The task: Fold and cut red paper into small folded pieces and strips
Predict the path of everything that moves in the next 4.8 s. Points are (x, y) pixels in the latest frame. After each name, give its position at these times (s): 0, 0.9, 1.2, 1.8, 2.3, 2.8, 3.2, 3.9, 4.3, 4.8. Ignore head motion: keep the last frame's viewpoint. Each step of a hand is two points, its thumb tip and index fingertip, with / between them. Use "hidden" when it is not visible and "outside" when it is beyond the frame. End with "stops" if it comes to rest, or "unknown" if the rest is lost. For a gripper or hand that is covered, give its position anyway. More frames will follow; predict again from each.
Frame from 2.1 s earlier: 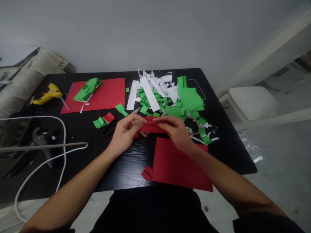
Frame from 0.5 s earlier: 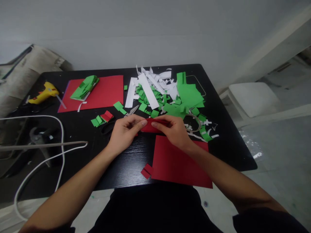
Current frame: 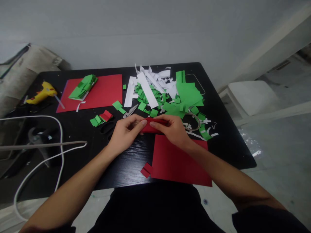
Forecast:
folded red paper strip: (149, 126) (149, 125) (149, 125) (149, 124) (149, 125) (149, 123) (151, 118) stops
left hand: (148, 121)/(147, 124) (147, 122)/(146, 124) (147, 122)/(146, 123) (147, 121)/(145, 122) (148, 123)/(148, 124) (145, 121)/(144, 120) (141, 120)/(144, 116) (148, 125)/(144, 122) (148, 121)/(135, 121) (147, 120)/(134, 119)
right hand: (149, 123)/(150, 121) (148, 124)/(151, 122) (150, 122)/(151, 121) (151, 120)/(152, 121) (149, 124)/(151, 122) (151, 122)/(152, 119) (152, 121)/(151, 115) (150, 127)/(152, 119) (152, 121)/(162, 120) (153, 116)/(164, 109)

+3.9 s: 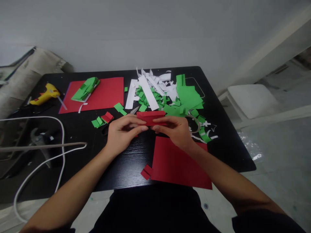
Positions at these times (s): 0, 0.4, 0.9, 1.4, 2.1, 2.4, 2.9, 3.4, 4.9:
left hand: (149, 127)/(145, 124) (149, 123)/(136, 123) (148, 122)/(136, 121) (147, 124)/(144, 122) (148, 125)/(146, 117) (148, 125)/(146, 125) (149, 125)/(147, 127) (151, 126)/(149, 124) (145, 125)/(147, 126)
right hand: (151, 129)/(153, 121) (152, 123)/(163, 122) (154, 118)/(165, 112) (152, 122)/(157, 119) (154, 119)/(155, 122) (154, 120)/(155, 123) (151, 125)/(157, 117) (151, 125)/(158, 121) (151, 128)/(152, 123)

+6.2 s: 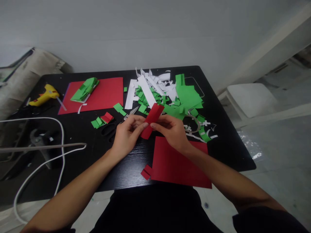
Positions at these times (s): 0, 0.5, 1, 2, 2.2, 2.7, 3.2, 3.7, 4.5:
left hand: (147, 124)/(146, 122) (146, 124)/(147, 123) (146, 124)/(147, 126) (146, 126)/(147, 129) (145, 124)/(145, 128) (149, 126)/(147, 128) (146, 122)/(146, 127) (147, 124)/(147, 126) (147, 124)/(147, 122)
right hand: (150, 126)/(153, 120) (150, 126)/(153, 122) (149, 127)/(152, 122) (149, 127)/(149, 126) (149, 127)/(150, 126) (147, 128)/(151, 130) (153, 119)/(152, 127) (149, 124)/(153, 128) (151, 124)/(151, 123)

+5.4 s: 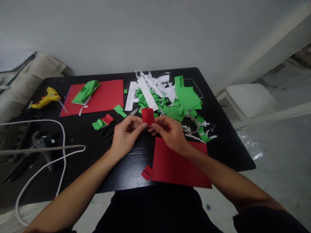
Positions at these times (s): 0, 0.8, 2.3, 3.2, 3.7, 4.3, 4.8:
folded red paper strip: (148, 117) (146, 128) (149, 131) (149, 133) (149, 132) (149, 131) (147, 121)
left hand: (146, 124)/(143, 123) (150, 128)/(149, 122) (146, 127)/(148, 124) stops

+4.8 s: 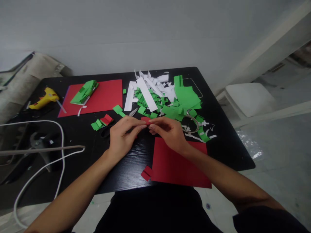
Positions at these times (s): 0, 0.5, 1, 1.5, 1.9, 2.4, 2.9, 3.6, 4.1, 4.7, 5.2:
folded red paper strip: (146, 121) (149, 115) (149, 116) (147, 119) (151, 124) (153, 125) (149, 127) (147, 129) (146, 131) (144, 131) (148, 133)
left hand: (143, 125)/(147, 125) (146, 126)/(146, 123) (147, 126)/(144, 124) (147, 126)/(144, 122) (150, 129)/(148, 127) (153, 132)/(149, 136) (144, 122)/(144, 125) (144, 120)/(144, 127) (144, 120)/(141, 130) (142, 120)/(141, 129) (147, 124)/(146, 130)
right hand: (150, 126)/(148, 122) (150, 127)/(150, 122) (150, 126)/(152, 122) (148, 130)/(153, 118) (147, 130)/(149, 124) (149, 128)/(152, 125) (148, 128)/(150, 125) (147, 127)/(149, 128) (147, 128)/(149, 130) (148, 128)/(149, 130) (148, 129)/(151, 128)

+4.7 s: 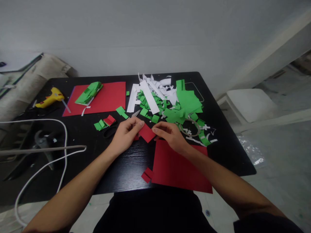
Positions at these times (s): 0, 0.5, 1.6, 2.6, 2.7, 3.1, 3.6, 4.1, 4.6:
left hand: (145, 122)/(143, 130) (150, 126)/(148, 132) (148, 126)/(147, 130) (141, 121)/(146, 122) (142, 123)/(147, 119) (146, 128)/(151, 124) (147, 126)/(147, 124) (148, 125)/(147, 126) (148, 126)/(146, 127)
right hand: (151, 130)/(151, 132) (150, 131)/(153, 130) (153, 125)/(154, 127) (157, 123)/(155, 122) (157, 125)/(154, 123) (155, 131)/(152, 125) (152, 128)/(152, 125) stops

